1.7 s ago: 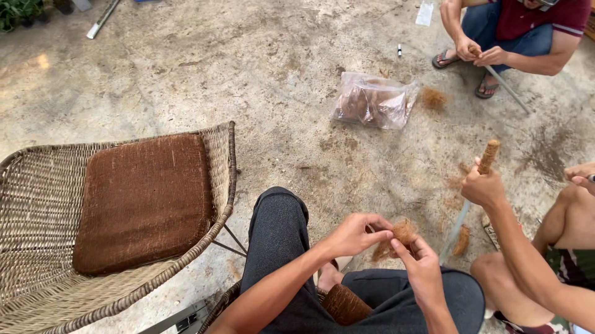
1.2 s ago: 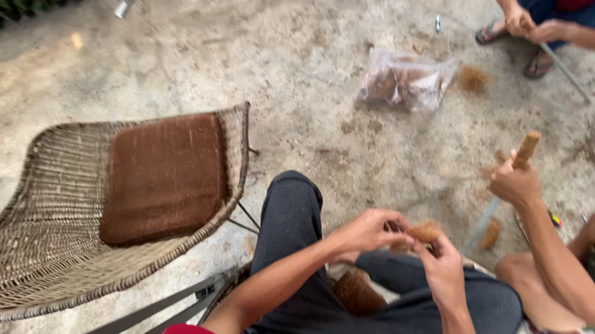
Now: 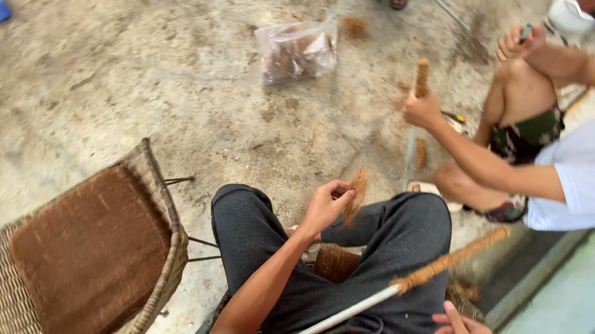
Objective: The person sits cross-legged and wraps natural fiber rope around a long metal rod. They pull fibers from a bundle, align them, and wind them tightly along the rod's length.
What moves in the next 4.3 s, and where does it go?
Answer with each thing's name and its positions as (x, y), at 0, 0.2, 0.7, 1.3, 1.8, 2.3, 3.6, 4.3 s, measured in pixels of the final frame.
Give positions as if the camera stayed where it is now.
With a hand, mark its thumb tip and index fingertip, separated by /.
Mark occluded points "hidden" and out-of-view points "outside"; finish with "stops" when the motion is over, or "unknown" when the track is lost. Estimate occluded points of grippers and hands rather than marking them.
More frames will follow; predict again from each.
metal rod partly wrapped in brown fiber: (400, 287) (400, 287) (400, 287) (425, 249) (421, 251) (429, 251) (427, 240) (426, 237)
tuft of brown coconut fiber: (356, 193) (368, 204) (378, 225) (410, 252) (409, 255) (407, 261) (405, 253) (402, 251)
left hand: (353, 191)/(351, 187) (367, 203)/(363, 199) (373, 226)/(367, 216) (396, 263)/(407, 249) (399, 269)/(406, 255) (405, 270)/(405, 251) (408, 263)/(403, 248) (407, 258)/(404, 241)
right hand: (440, 300)/(435, 312) (421, 294)/(404, 301) (422, 270)/(406, 274) (416, 266)/(401, 268) (415, 261)/(402, 268) (413, 259)/(408, 264) (422, 256)/(438, 257) (417, 257)/(424, 262)

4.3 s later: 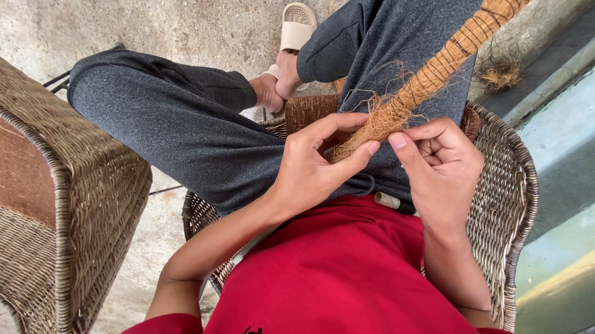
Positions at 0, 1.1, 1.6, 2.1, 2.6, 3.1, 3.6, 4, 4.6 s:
metal rod partly wrapped in brown fiber: (395, 111) (361, 76) (368, 76) (361, 74) (355, 75) (347, 72) (333, 65) (336, 66) (340, 70)
tuft of brown coconut fiber: (366, 137) (348, 104) (358, 105) (351, 108) (343, 116) (336, 111) (326, 99) (327, 99) (330, 104)
left hand: (373, 149)/(370, 120) (339, 111)/(353, 113) (345, 104)/(359, 106) (341, 102)/(358, 96) (334, 104)/(346, 102) (329, 102)/(342, 97) (320, 91)/(331, 91) (321, 98)/(333, 96) (322, 101)/(337, 96)
right hand: (398, 136)/(409, 140) (342, 164)/(339, 143) (347, 150)/(344, 130) (345, 154)/(352, 148) (338, 162)/(335, 160) (337, 181)/(321, 167) (326, 232)/(321, 224) (394, 141)/(385, 153) (335, 148)/(324, 138)

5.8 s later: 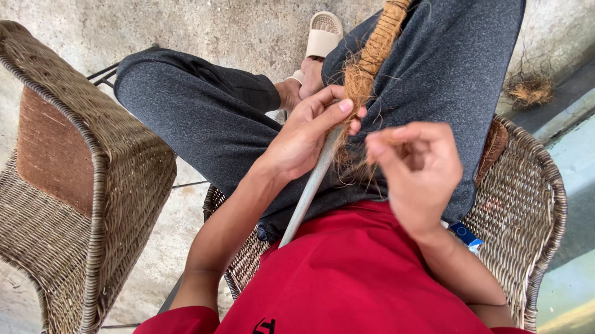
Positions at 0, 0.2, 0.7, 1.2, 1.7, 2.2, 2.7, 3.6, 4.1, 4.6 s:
metal rod partly wrapped in brown fiber: (363, 76) (367, 75) (369, 77) (377, 86) (368, 84) (376, 93) (390, 107) (363, 98) (366, 108) (377, 120)
tuft of brown coconut fiber: (352, 106) (358, 105) (361, 113) (368, 110) (359, 105) (363, 118) (376, 125) (351, 118) (353, 130) (358, 145)
left hand: (348, 102)/(359, 99) (351, 104)/(365, 99) (351, 108)/(364, 98) (360, 118)/(366, 106) (352, 114)/(356, 107) (350, 119)/(363, 116) (366, 139)/(378, 129) (344, 126)/(367, 126) (347, 135)/(367, 108) (346, 143)/(371, 116)
right hand: (372, 150)/(385, 137) (382, 124)/(382, 108) (383, 121)/(394, 102) (377, 116)/(409, 105) (378, 111)/(394, 110) (370, 129)/(357, 103) (378, 131)/(373, 101) (375, 127)/(372, 98) (365, 139)/(358, 114) (369, 151)/(360, 128)

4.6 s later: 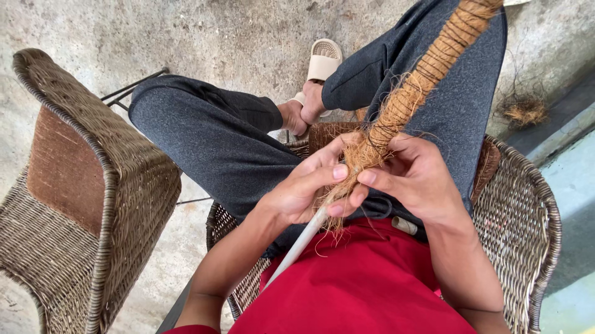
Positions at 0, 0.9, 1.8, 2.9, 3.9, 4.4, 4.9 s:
metal rod partly wrapped in brown fiber: (374, 144) (380, 141) (382, 148) (418, 156) (402, 154) (385, 147) (376, 143)
tuft of brown coconut fiber: (356, 167) (368, 155) (362, 169) (392, 173) (373, 174) (362, 168) (362, 162)
left hand: (345, 166)/(368, 140) (357, 169)/(357, 156) (352, 140)/(369, 152) (403, 186)/(397, 167) (384, 181)/(379, 162) (373, 178)/(362, 146) (374, 167)/(375, 171)
right hand: (366, 173)/(358, 151) (375, 165)/(377, 150) (372, 171)/(368, 149) (438, 165)/(425, 139) (394, 164)/(392, 146) (373, 154)/(370, 145) (383, 149)/(379, 122)

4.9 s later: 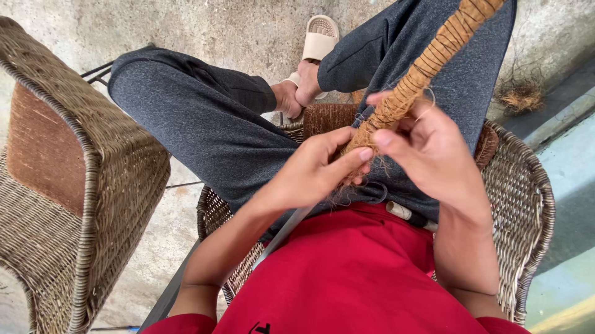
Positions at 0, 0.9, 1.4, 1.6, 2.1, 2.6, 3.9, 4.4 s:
metal rod partly wrapped in brown fiber: (375, 127) (355, 125) (361, 134) (348, 124) (367, 140) (366, 158) (346, 152) (338, 127)
tuft of brown coconut fiber: (360, 147) (345, 149) (348, 162) (336, 153) (350, 168) (350, 182) hidden (331, 141)
left hand: (372, 152)/(373, 156) (351, 142)/(363, 145) (354, 150)/(365, 155) (348, 143)/(357, 153) (359, 156)/(372, 165) (351, 156)/(362, 146) (345, 164)/(346, 185) (335, 152)/(334, 165)
right hand: (381, 133)/(378, 105) (360, 144)/(371, 139) (374, 145)/(378, 139) (373, 145)/(361, 127) (365, 155)/(354, 153) (362, 160)/(359, 156) (389, 143)/(375, 137) (378, 152)/(369, 121)

